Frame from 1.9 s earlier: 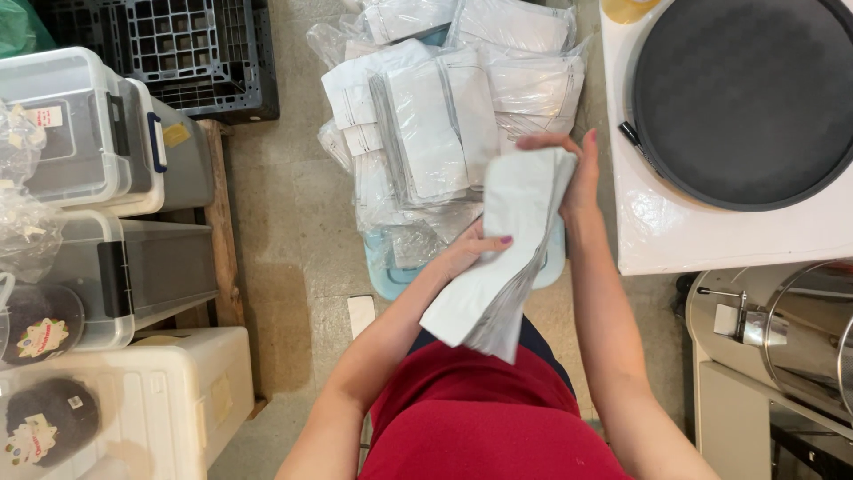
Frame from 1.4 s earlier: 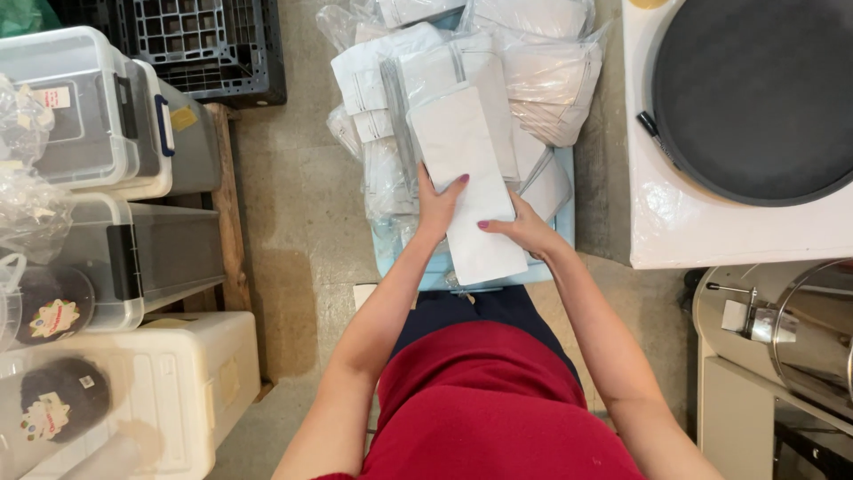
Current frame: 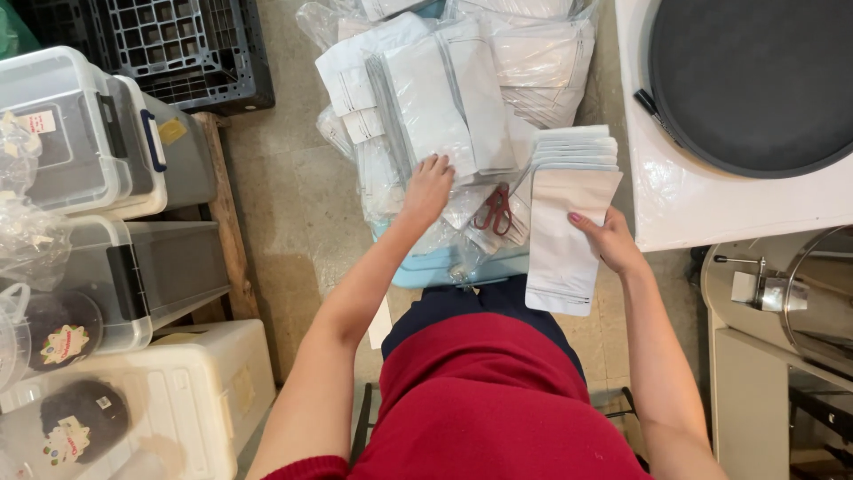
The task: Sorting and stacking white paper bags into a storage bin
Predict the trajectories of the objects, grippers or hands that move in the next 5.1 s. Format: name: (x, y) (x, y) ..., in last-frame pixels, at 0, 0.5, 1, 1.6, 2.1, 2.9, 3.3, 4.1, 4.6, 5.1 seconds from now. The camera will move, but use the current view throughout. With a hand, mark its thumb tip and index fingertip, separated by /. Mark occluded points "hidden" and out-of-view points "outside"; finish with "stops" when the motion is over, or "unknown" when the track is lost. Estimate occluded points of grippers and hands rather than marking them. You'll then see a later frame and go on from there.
stack of white paper bags: (569, 220) (519, 233) (471, 216) (465, 212) (464, 217) (465, 207) stops
clear plastic pack of paper bags: (444, 107) (443, 103) (440, 89) (443, 96) (446, 97) (443, 92) stops
left hand: (453, 188)/(452, 167) (442, 154)/(446, 158) (466, 162)/(452, 139) (461, 164)/(453, 149) (459, 156)/(451, 151) (443, 162)/(441, 160) (434, 169)/(448, 151) (432, 181)/(459, 169) (431, 174)/(458, 163) (440, 180)/(447, 147)
right hand: (566, 216)/(569, 203) (541, 236)/(540, 218) (480, 216)/(480, 203) (467, 190)/(469, 183) (464, 188)/(467, 184) (476, 170)/(487, 175) (473, 171)/(493, 174) (474, 167)/(478, 183) (463, 177)/(464, 179) (475, 176)/(474, 179)

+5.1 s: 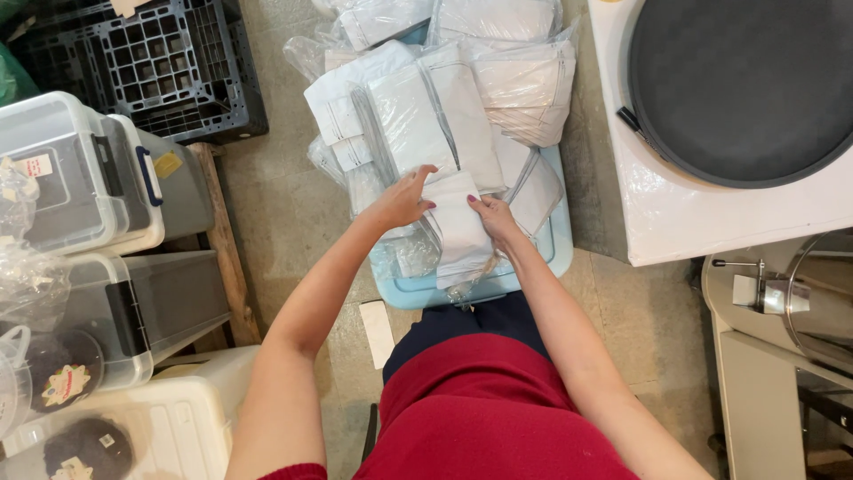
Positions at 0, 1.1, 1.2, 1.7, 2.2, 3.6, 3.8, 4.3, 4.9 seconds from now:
stack of white paper bags: (460, 228) (447, 231) (446, 232) (440, 226) (449, 234) (445, 216) (446, 214) (442, 210) (437, 212)
left hand: (432, 203)/(437, 171) (422, 176)/(423, 163) (427, 181)/(429, 171) (434, 183)/(424, 185) (434, 187)/(428, 188) (410, 191)/(409, 180) (411, 201)/(412, 187) (429, 191)/(421, 167) (428, 180)/(426, 180)
right hand: (467, 196)/(466, 199) (444, 199)/(450, 202) (440, 198)/(447, 199) (443, 186)/(447, 192) (440, 225)/(450, 219) (444, 200)/(449, 200) (451, 197)/(456, 197) (444, 189)/(447, 193) (447, 185)/(458, 192)

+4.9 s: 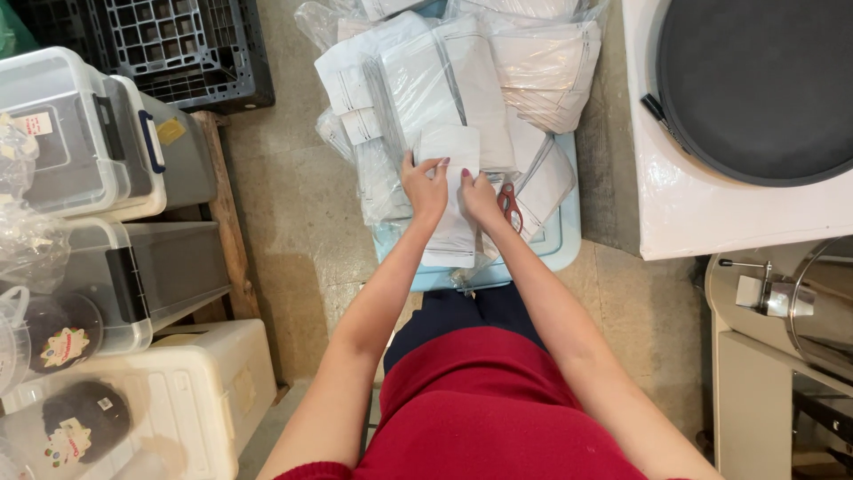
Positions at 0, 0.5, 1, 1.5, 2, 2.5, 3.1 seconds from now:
stack of white paper bags: (450, 195) (459, 205) (450, 175) (451, 174) (447, 172) (443, 146) (432, 108)
right hand: (464, 167)/(473, 175) (458, 188)/(462, 186) (449, 150)/(454, 162) (451, 161)/(454, 164) (440, 191)/(447, 194) (444, 158)/(449, 165) (444, 174)/(445, 170)

